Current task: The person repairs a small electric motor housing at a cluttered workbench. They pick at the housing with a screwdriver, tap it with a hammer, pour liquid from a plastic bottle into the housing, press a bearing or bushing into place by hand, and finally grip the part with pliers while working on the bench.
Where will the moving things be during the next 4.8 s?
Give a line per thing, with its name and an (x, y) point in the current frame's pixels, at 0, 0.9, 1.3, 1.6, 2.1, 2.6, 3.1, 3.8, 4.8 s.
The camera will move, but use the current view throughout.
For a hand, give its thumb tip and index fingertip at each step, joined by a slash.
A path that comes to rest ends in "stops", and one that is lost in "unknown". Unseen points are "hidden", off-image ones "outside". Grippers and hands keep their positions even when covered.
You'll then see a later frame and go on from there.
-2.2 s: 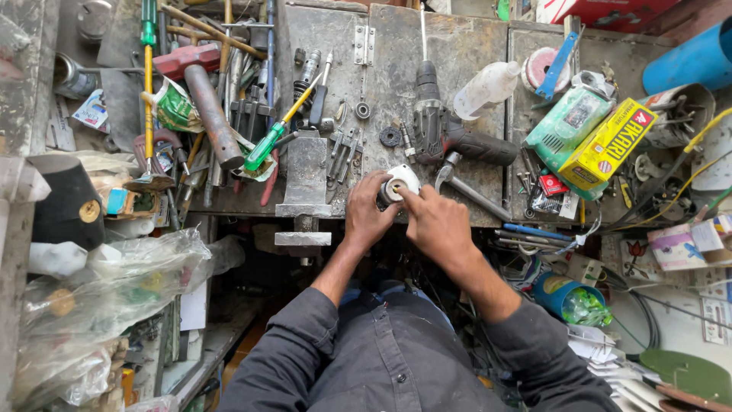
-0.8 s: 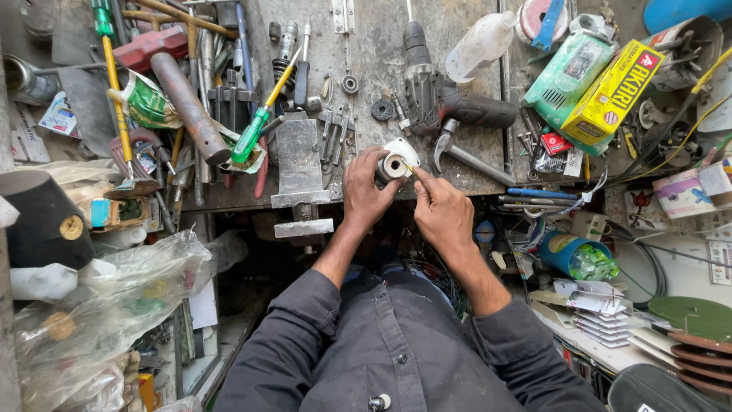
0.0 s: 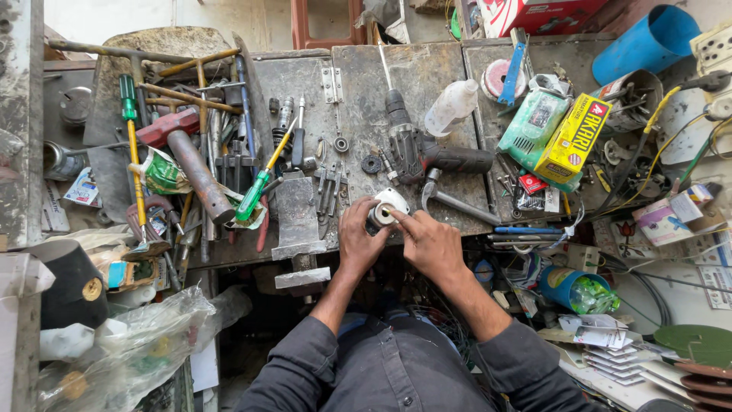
white metal motor housing: (388, 208) (392, 208) (389, 208) (390, 207) (393, 206) (393, 207) (393, 208) (387, 199) (388, 191)
small yellow screwdriver: (391, 213) (405, 211) (412, 210) (406, 208) (397, 206) (415, 214) (434, 222) (438, 219) (449, 209)
left hand: (393, 227)/(378, 203) (392, 224)/(381, 200) (396, 227)/(379, 202) (396, 225)/(380, 201) (398, 224)/(382, 199) (398, 225)/(382, 200) (403, 233)/(380, 201) (398, 221)/(377, 175) (398, 208)/(376, 168)
right hand: (401, 228)/(392, 212) (391, 240)/(383, 219) (423, 225)/(413, 208) (419, 234)/(403, 210) (413, 221)/(399, 206) (419, 232)/(409, 217) (432, 227)/(424, 211) (444, 233)/(440, 216) (455, 223)/(448, 205)

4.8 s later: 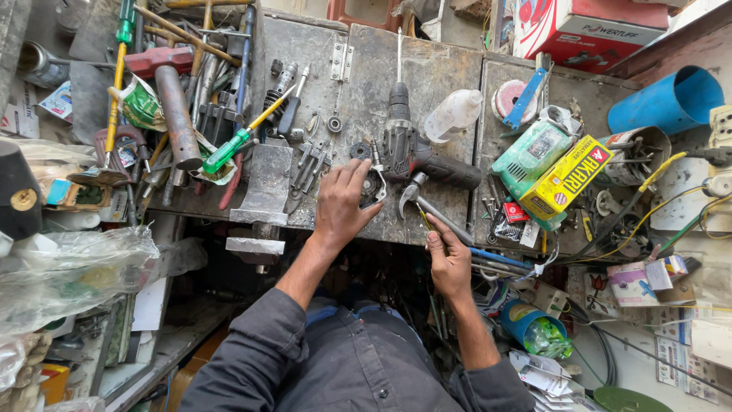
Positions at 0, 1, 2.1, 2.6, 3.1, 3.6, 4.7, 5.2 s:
white metal motor housing: (372, 187) (370, 186) (372, 184) (360, 212) (363, 214) (368, 219) (366, 183) (374, 182)
small yellow screwdriver: (427, 220) (422, 221) (417, 220) (407, 218) (401, 230) (375, 216) (375, 174) (386, 172)
left hand: (378, 205)/(365, 161) (375, 204)/(366, 159) (381, 201)/(364, 157) (339, 189)/(370, 191) (343, 191)/(374, 191) (351, 193)/(375, 195) (364, 210)/(347, 173) (372, 195)/(365, 167)
right hand: (429, 234)/(428, 216) (426, 238)/(425, 219) (423, 237)/(421, 219) (413, 233)/(411, 213) (399, 234)/(393, 213) (382, 235)/(376, 211) (368, 200)/(373, 165) (393, 187)/(386, 162)

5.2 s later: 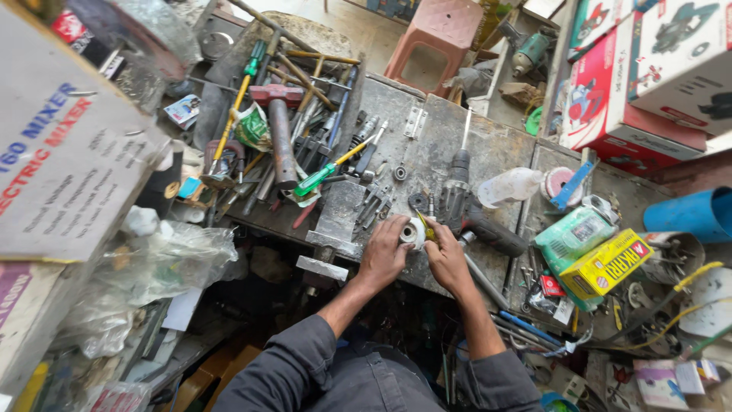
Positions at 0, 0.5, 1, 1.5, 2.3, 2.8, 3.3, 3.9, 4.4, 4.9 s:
small yellow screwdriver: (427, 227) (417, 233) (415, 238) (428, 241) stops
yellow Akari cardboard box: (606, 264) (606, 264) (606, 264) (611, 266) (690, 229) (622, 198) (629, 205) stops
pliers with faded red handles: hidden hidden hidden hidden hidden hidden (595, 290) (604, 282) (616, 282) (623, 280)
left hand: (408, 245)/(407, 217) (392, 252)/(389, 224) (386, 250)/(384, 224) (387, 252)/(383, 229) (384, 255)/(382, 230) (384, 253)/(381, 229) (381, 253)/(378, 227) (386, 254)/(383, 229) stops
right hand: (428, 242)/(425, 217) (404, 244)/(414, 226) (401, 254)/(409, 232) (566, 264)/(650, 279) (673, 248)/(720, 240) (610, 208)/(636, 199) (580, 283)/(597, 283) (590, 274)/(592, 277) (614, 274)/(627, 267) (621, 274)/(642, 260)

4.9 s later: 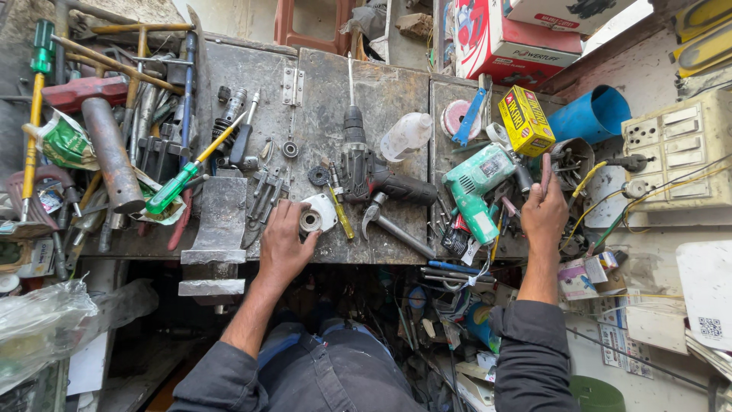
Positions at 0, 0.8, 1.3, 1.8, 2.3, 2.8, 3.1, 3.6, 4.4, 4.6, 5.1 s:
pliers with faded red handles: (538, 189) (534, 239) (353, 232) (318, 223) (314, 226) (315, 226) (315, 227) (310, 224) (354, 240) (366, 241) (382, 198)
left hand: (317, 232)/(306, 207) (336, 232)/(319, 200) (347, 267)/(336, 207) (289, 237)/(328, 193) (283, 242)/(323, 197) (287, 242)/(325, 199) (286, 243)/(324, 201) (283, 236)/(323, 198) (389, 272)/(349, 216) (393, 277)/(356, 219) (347, 219)/(329, 195)
right hand: (535, 184)/(549, 166) (550, 232)/(560, 218) (350, 279)/(344, 250) (439, 235)/(444, 231) (439, 235)/(447, 235) (442, 232)/(450, 230) (452, 228)/(459, 226) (454, 226)/(459, 223) (368, 289)/(392, 183) (378, 264)/(397, 183) (416, 205)/(413, 142)

